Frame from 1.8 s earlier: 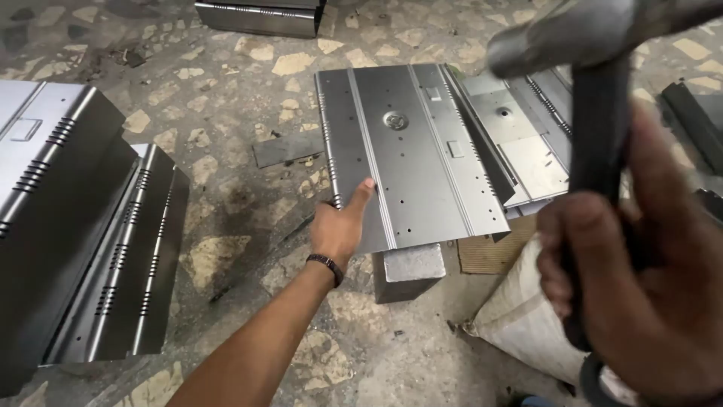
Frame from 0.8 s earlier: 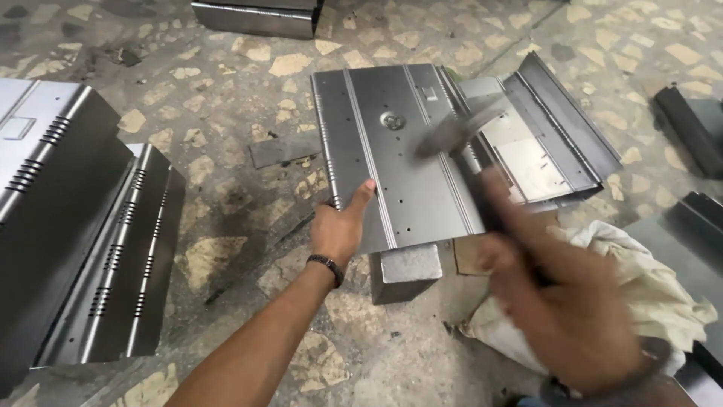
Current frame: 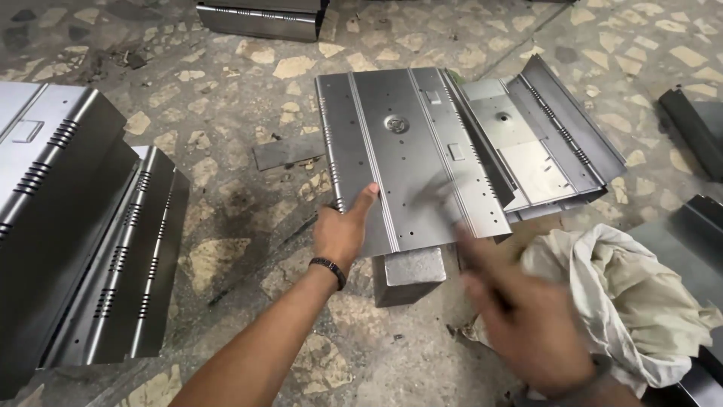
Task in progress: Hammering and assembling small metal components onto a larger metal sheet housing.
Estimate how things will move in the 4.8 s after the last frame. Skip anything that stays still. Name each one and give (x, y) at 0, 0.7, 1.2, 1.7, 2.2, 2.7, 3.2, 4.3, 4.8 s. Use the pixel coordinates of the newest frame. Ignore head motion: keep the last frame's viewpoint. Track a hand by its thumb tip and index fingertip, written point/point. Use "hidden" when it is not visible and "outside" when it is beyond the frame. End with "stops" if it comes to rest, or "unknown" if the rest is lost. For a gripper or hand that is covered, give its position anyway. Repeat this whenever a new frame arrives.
black-handled hammer: (465, 235) (435, 263) (434, 270) (446, 196) (472, 130) (452, 120) (451, 128) (484, 117) (500, 266)
right hand: (469, 285)/(466, 231) (444, 304)/(436, 243) (445, 309)/(449, 254) (469, 265)/(468, 204) (473, 209)/(475, 149) (457, 218)/(455, 153) (463, 223)/(459, 162) (486, 212)/(512, 142) (485, 305)/(511, 261)

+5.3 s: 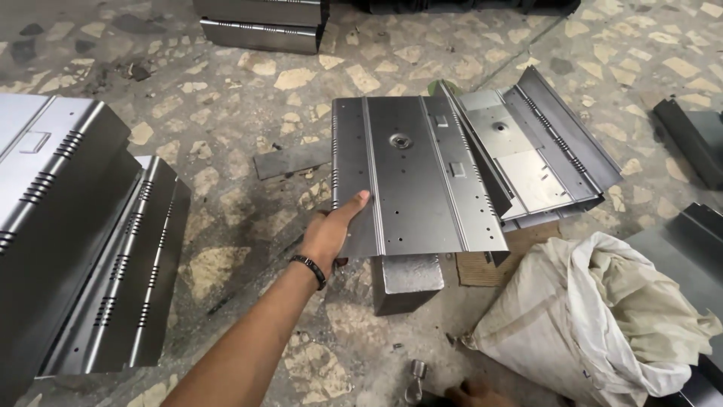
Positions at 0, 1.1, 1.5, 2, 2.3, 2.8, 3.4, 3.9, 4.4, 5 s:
black-handled hammer: (435, 398) outside stops
small metal stud: hidden hidden hidden (448, 279) (420, 261) (391, 219) stops
left hand: (363, 195)/(351, 217) (365, 194)/(368, 210) (357, 199)/(358, 216) (355, 184)/(340, 213) (353, 168)/(344, 198) (349, 165)/(344, 197) (348, 164)/(344, 199) (350, 163)/(345, 194) (347, 166)/(341, 196) (337, 164)/(330, 194)
right hand: (473, 387)/(459, 374) (581, 314)/(588, 312) (622, 299)/(625, 296) (477, 290)/(461, 275) (428, 265)/(425, 253) (395, 226)/(395, 214) (395, 223)/(406, 213) (419, 191)/(426, 184) (470, 185)/(461, 177) (471, 185)/(465, 172)

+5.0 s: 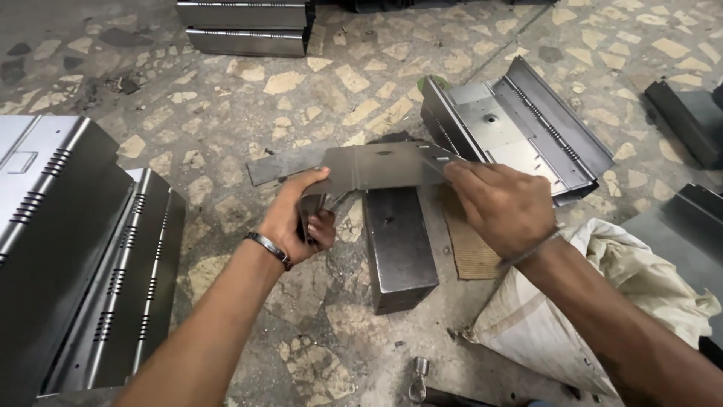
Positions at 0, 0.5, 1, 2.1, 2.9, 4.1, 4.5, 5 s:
grey sheet metal housing: (386, 166) (397, 185) stops
left hand: (324, 169)/(319, 199) (337, 217)/(342, 234) (341, 217)/(347, 233) (338, 218)/(340, 233) (339, 216)/(348, 237) (344, 207)/(337, 241) (343, 208)/(323, 243) (345, 210)/(342, 248)
right hand: (458, 181)/(451, 169) (469, 253)/(458, 232) (469, 255)/(457, 233) (462, 266)/(451, 242) (460, 269)/(450, 246) (465, 267)/(452, 240) (465, 269)/(451, 243) (468, 274)/(450, 245)

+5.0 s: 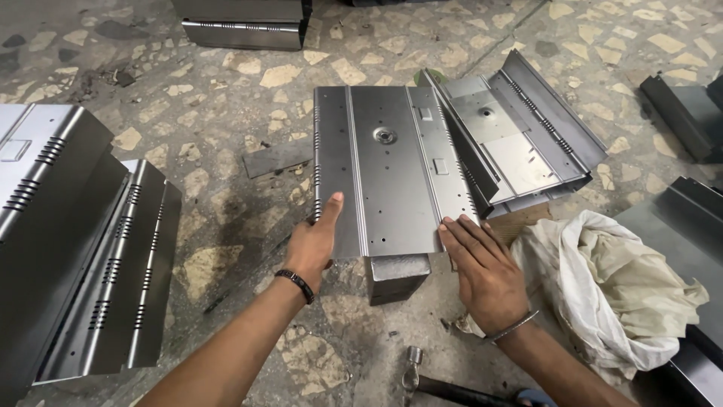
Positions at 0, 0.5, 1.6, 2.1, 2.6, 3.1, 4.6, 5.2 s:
black-handled hammer: (452, 392) (436, 386) (458, 149) (430, 232) (435, 238) (627, 177) (466, 359) (466, 359)
left hand: (338, 195)/(335, 234) (348, 201)/(342, 241) (347, 202)/(348, 224) (352, 204)/(346, 221) (350, 201)/(348, 221) (351, 202)/(347, 219) (346, 204)/(355, 224) (332, 182)/(324, 208)
right hand: (459, 256)/(442, 228) (439, 366)/(430, 340) (481, 218)/(467, 229) (446, 267)/(459, 291) (437, 274)/(451, 284) (545, 220)/(520, 237) (594, 293)/(597, 289) (603, 274)/(604, 267)

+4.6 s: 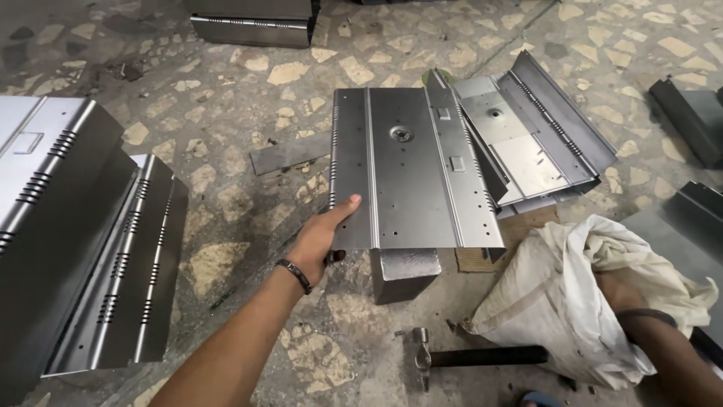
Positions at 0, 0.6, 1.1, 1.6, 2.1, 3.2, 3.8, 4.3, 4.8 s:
grey sheet metal housing: (408, 166) (410, 165) (400, 153) (400, 154) (399, 156) (349, 158) stops
small metal stud: hidden hidden (448, 247) (414, 214) (416, 209) hidden hidden hidden hidden
left hand: (354, 198)/(362, 218) (341, 175)/(332, 202) (329, 157)/(335, 184) (327, 157)/(331, 185) (327, 159)/(332, 184) (283, 195)/(280, 206) (291, 197)/(293, 205) (307, 200)/(300, 212) (306, 198)/(299, 210)
right hand: (598, 294)/(602, 290) (608, 274)/(609, 268) (456, 260)/(450, 251) (420, 218)/(418, 209) (421, 215)/(421, 207) (443, 203)/(430, 195) (439, 206)/(429, 189) stops

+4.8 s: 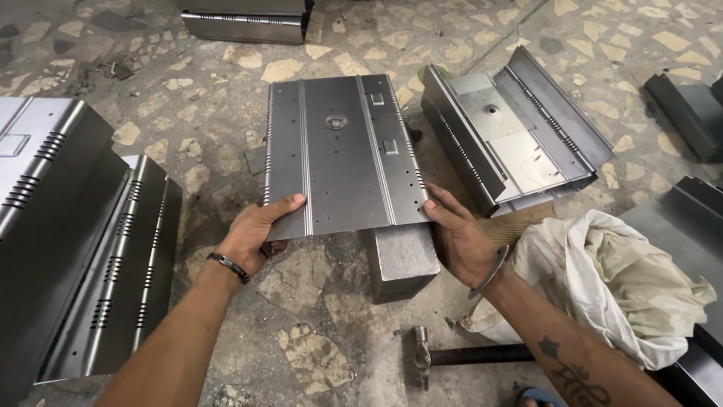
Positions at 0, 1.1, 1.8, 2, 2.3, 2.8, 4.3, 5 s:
black-handled hammer: (470, 356) (458, 355) (591, 226) (558, 210) (503, 193) (480, 250) (460, 258) (460, 258)
left hand: (298, 197)/(291, 210) (294, 200)/(292, 194) (295, 200)/(286, 193) (298, 201)/(290, 191) (296, 199)/(292, 192) (294, 199)/(288, 190) (298, 173)/(289, 198) (296, 175)/(291, 196)
right hand: (430, 203)/(420, 186) (458, 374)/(466, 363) (563, 163)/(549, 163) (516, 204)/(518, 214) (484, 221)/(496, 235) (470, 258)/(484, 259) (602, 281)/(599, 271) (438, 213)/(441, 206)

